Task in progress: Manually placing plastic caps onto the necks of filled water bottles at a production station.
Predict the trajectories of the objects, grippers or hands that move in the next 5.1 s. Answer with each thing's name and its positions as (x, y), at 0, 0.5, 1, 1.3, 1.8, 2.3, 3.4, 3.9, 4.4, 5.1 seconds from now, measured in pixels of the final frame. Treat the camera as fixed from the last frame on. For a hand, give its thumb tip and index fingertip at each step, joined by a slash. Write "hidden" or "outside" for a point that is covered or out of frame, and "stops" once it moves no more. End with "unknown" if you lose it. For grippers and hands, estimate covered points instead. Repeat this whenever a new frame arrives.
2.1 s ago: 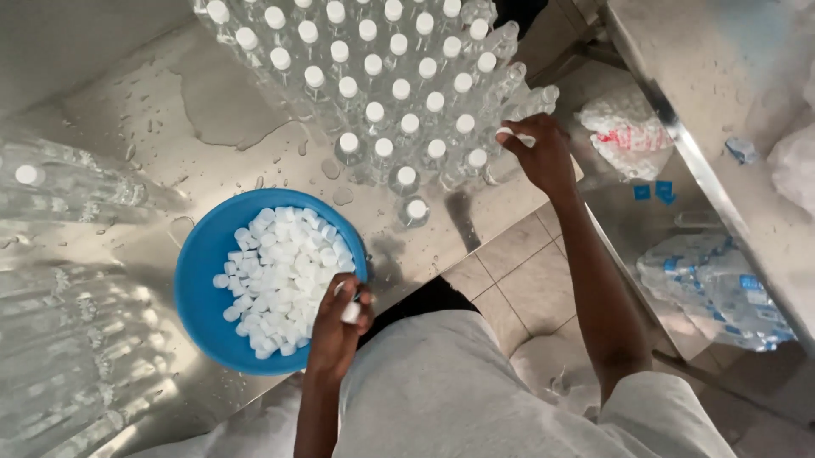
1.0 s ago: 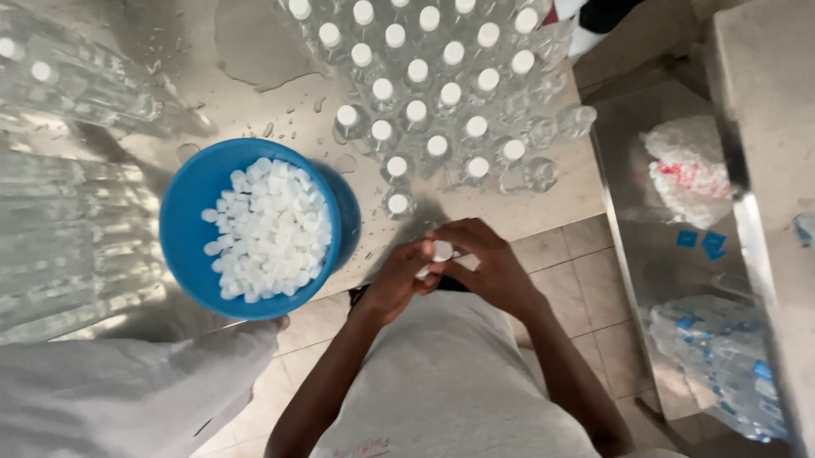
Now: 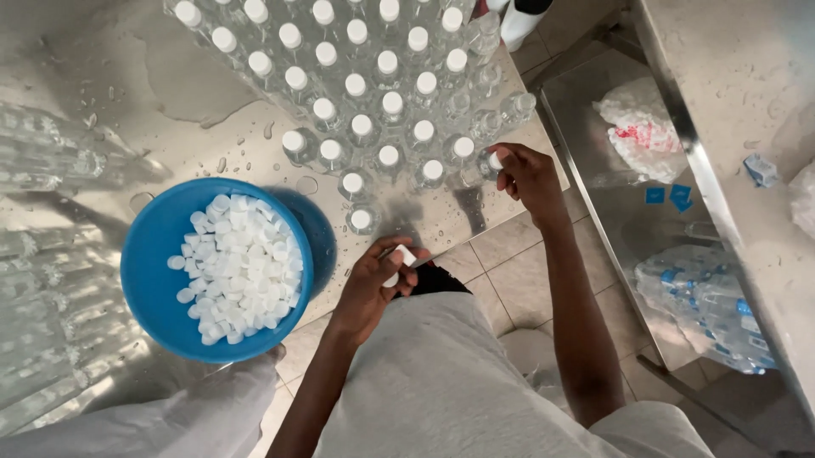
white bottle cap: (406, 254) (472, 212) (496, 116) (495, 120) (491, 115) (493, 124) stops
white bottle cap: (391, 279) (449, 235) (426, 237) (405, 247) (428, 232) (490, 163) (548, 97) (528, 108) stops
white bottle cap: hidden hidden hidden hidden hidden hidden hidden hidden (203, 277) (497, 74)
handful of white caps: hidden hidden hidden hidden hidden hidden hidden (200, 286) (207, 287) (250, 250)
left hand: (398, 252)/(412, 238) (459, 204)/(477, 202) (433, 244)/(440, 213) (405, 251)/(412, 229) (424, 229)/(428, 211) (466, 199)/(468, 172) (245, 247)/(233, 239) (169, 270)/(182, 250) (189, 278)/(196, 254) (227, 244)/(236, 215)
right hand: (502, 151)/(491, 152) (469, 231)/(468, 194) (489, 130)/(487, 106) (491, 127)/(479, 113) (485, 127)/(482, 113) (490, 181)/(486, 148) (545, 95)/(539, 87) (430, 176)/(419, 166) (215, 305)/(202, 289) (488, 87)/(489, 67)

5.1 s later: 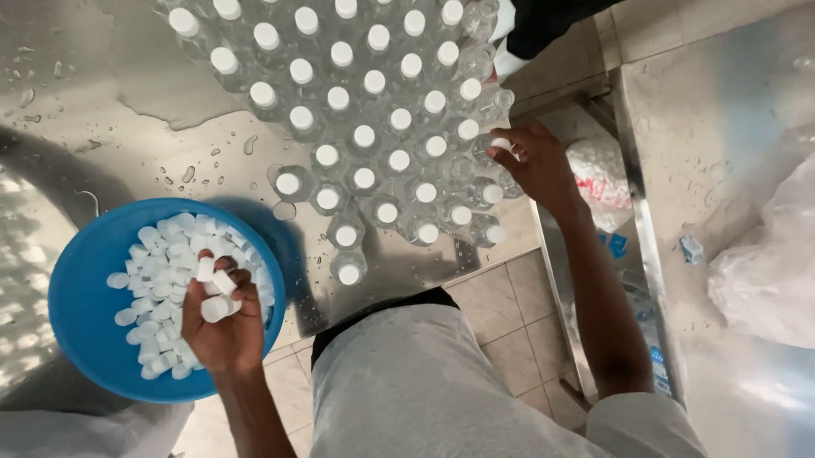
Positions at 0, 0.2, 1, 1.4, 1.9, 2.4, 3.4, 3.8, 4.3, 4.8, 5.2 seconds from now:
white bottle cap: hidden hidden (410, 256) (461, 171) stops
white bottle cap: hidden hidden hidden (365, 251) (361, 255) (374, 243) (476, 191) (500, 97) stops
white bottle cap: hidden hidden hidden hidden hidden hidden hidden hidden (421, 216) (443, 202) (482, 124)
handful of white caps: (218, 293) (251, 286) (378, 266) (357, 281) (356, 287) (366, 274) (441, 226) (419, 241) (428, 238) (438, 234) (440, 237)
left hand: (192, 285)/(205, 252) (230, 279)/(243, 244) (369, 248)/(383, 226) (350, 261)/(366, 234) (349, 264)/(362, 236) (362, 252)/(374, 226) (465, 210)/(461, 179) (409, 206)/(424, 213) (415, 212)/(433, 207) (430, 194)/(451, 194) (430, 190)/(462, 185)
right hand: (489, 152)/(493, 134) (493, 157)/(490, 138) (398, 272)/(386, 237) (449, 186)/(444, 164) (456, 186)/(451, 163) (453, 176)/(453, 165) (478, 212)/(465, 185) (489, 109)/(489, 83) (494, 101)/(484, 87) (477, 179)/(469, 144) (484, 125)/(477, 115)

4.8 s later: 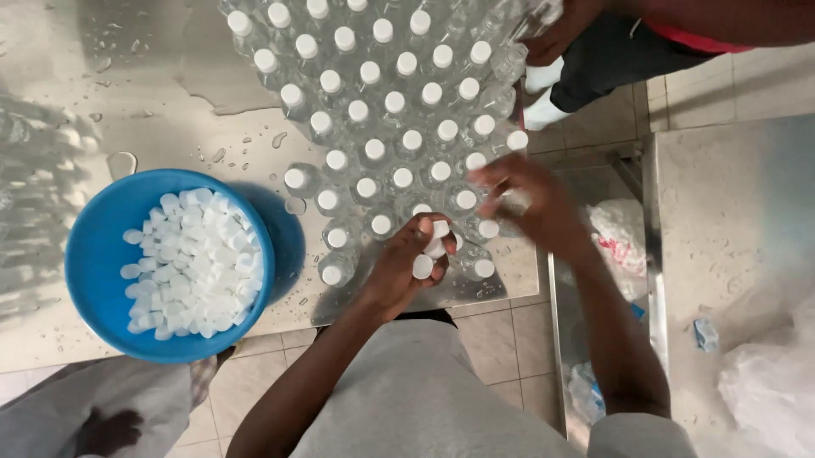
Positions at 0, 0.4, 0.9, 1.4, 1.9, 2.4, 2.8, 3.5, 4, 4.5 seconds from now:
white bottle cap: (439, 229) (490, 162) (508, 96) (503, 96) (510, 99) stops
white bottle cap: hidden hidden hidden hidden (423, 233) (526, 66) stops
white bottle cap: hidden hidden hidden hidden hidden (420, 222) (409, 226) (428, 214) (513, 80) (538, 17)
handful of white caps: (428, 258) (428, 261) (396, 266) (412, 250) (418, 240) (414, 254) (400, 264) (414, 251) (419, 244) (361, 264)
left hand: (427, 218)/(449, 223) (426, 214)/(461, 217) (404, 246)/(409, 239) (417, 236)/(431, 211) (414, 207)/(430, 192) (422, 234)/(434, 204) (401, 222)/(422, 205) (414, 203)/(436, 214) (418, 189)/(447, 187) (348, 218)/(372, 228)
right hand: (474, 213)/(473, 179) (490, 163)/(485, 154) (507, 84)/(503, 93) (507, 95)/(499, 85) (428, 256)/(423, 228) (525, 59)/(528, 48) (528, 58)/(521, 51) (522, 53)/(539, 33) (501, 97)/(512, 77) (531, 13)/(558, 37)

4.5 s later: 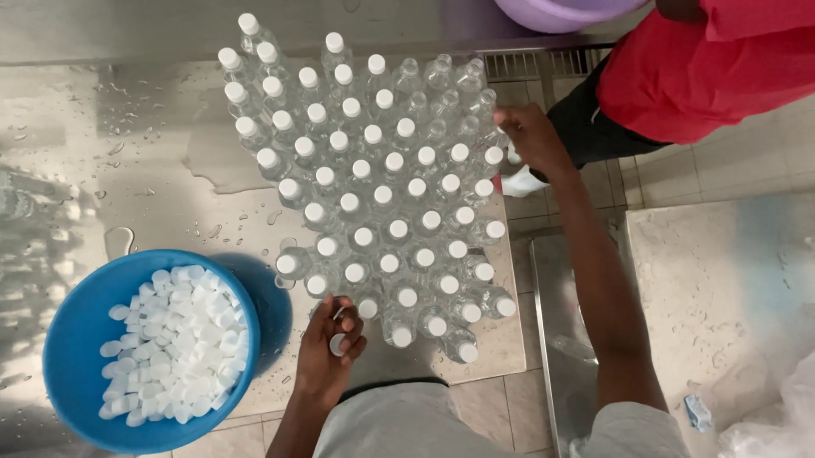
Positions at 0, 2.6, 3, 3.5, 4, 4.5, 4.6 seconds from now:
white bottle cap: hidden hidden hidden hidden (487, 91) (506, 67) (506, 68)
handful of white caps: (339, 343) hidden (152, 351) (195, 383) (164, 386) (222, 379) (224, 380)
left hand: (327, 297)/(350, 306) (222, 323)/(198, 309) (130, 336)/(150, 322) (187, 342)/(207, 346) (144, 350)/(165, 334) (198, 344)/(217, 329) (202, 343)/(219, 329)
right hand: (493, 114)/(518, 132) (474, 118)/(476, 123) (304, 327)/(298, 309) (186, 345)/(176, 343) (497, 80)/(497, 72) (507, 60)/(505, 60) (507, 66)/(503, 64)

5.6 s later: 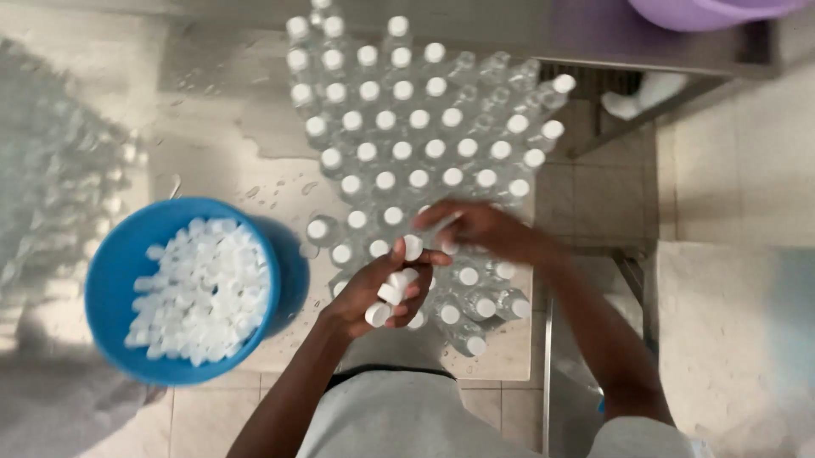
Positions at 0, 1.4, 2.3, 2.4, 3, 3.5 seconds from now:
white bottle cap: (411, 247) (533, 98) stops
white bottle cap: hidden (369, 254) (453, 156) (495, 97) (532, 66) (530, 69)
handful of white caps: (390, 295) (364, 278) (393, 278) (384, 274) (341, 278) (361, 273)
left hand: (399, 240)/(442, 264) (362, 236)/(378, 245) (383, 227)/(420, 234) (373, 227)/(407, 239) (329, 237)/(346, 255) (360, 240)/(387, 234)
right hand: (438, 236)/(413, 212) (529, 96)/(526, 92) (461, 168)/(457, 140) (492, 112)/(495, 83) (524, 60)/(531, 61) (521, 62)/(526, 63)

